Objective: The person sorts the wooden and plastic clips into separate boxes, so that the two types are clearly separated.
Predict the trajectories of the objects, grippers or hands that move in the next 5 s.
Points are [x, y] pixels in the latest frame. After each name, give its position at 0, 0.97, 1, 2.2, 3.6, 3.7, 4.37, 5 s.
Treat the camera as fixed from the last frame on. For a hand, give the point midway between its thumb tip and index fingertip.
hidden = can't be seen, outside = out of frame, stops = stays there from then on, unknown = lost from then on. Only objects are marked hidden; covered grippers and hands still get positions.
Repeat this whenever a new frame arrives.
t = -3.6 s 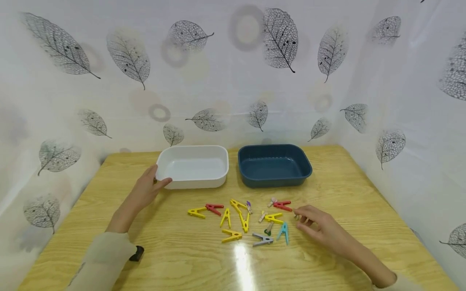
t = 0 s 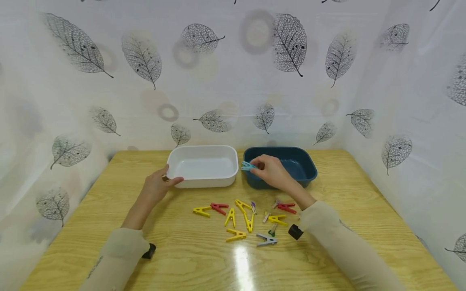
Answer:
light blue plastic clip: [248, 167] [230, 159] [229, 159] [217, 176] stops
right hand: [249, 169] [231, 160] [231, 161] [223, 162] [263, 179] [266, 181] [281, 196] [284, 212]

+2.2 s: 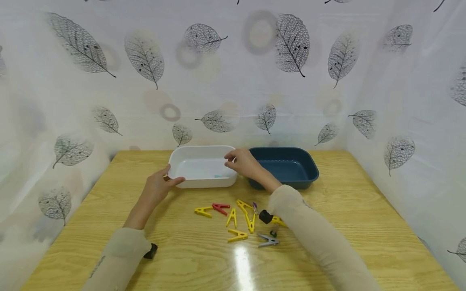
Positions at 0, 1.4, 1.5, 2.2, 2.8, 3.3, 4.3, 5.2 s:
yellow plastic clip: [279, 221] [279, 221] [279, 221] [279, 221] [279, 221] [279, 221] [281, 220] [279, 192]
right hand: [224, 162] [265, 179] [268, 181] [283, 196] [286, 212] [283, 220] [284, 222] [281, 196]

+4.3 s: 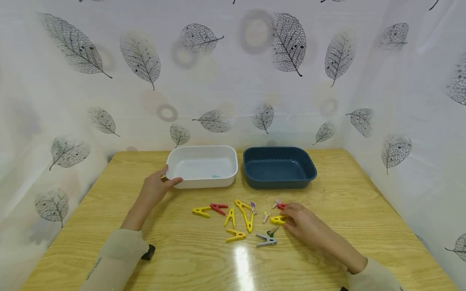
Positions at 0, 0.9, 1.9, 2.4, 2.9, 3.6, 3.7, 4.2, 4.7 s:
yellow plastic clip: [278, 220] [276, 192] [259, 167] [251, 159] [241, 154] [226, 149] [224, 149] [219, 165] [219, 165]
right hand: [282, 221] [278, 196] [259, 171] [250, 162] [240, 158] [224, 151] stops

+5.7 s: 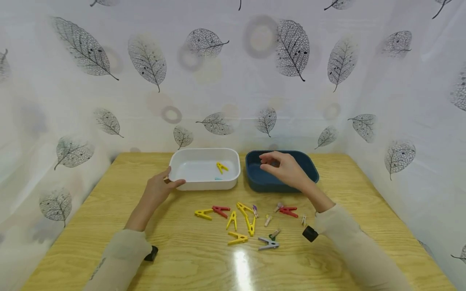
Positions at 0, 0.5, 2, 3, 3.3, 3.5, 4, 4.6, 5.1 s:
right hand: [260, 163] [279, 175] [301, 204] [294, 210] [293, 212] [292, 212] [292, 213] [293, 212] [295, 209]

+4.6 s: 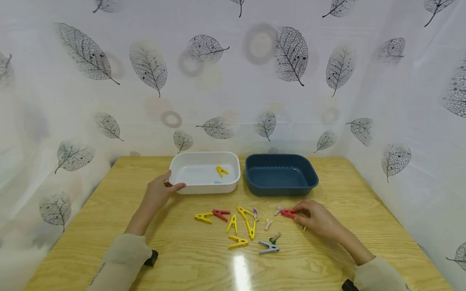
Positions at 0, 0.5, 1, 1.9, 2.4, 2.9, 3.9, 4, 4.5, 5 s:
red plastic clip: [289, 213] [291, 210] [293, 206] [283, 195] [271, 185] [257, 177] [228, 164] [225, 162] [214, 160] [209, 160]
right hand: [292, 215] [295, 212] [297, 208] [287, 199] [274, 189] [260, 180] [230, 165] [227, 164] [215, 162] [210, 160]

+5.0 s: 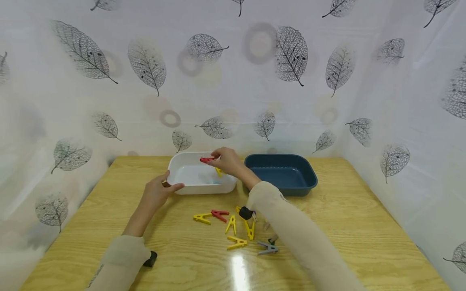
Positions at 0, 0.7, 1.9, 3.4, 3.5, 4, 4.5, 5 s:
red plastic clip: [208, 160] [207, 176] stops
right hand: [209, 160] [222, 163] [248, 189] [242, 216] [242, 216] [241, 215] [243, 214] [246, 208]

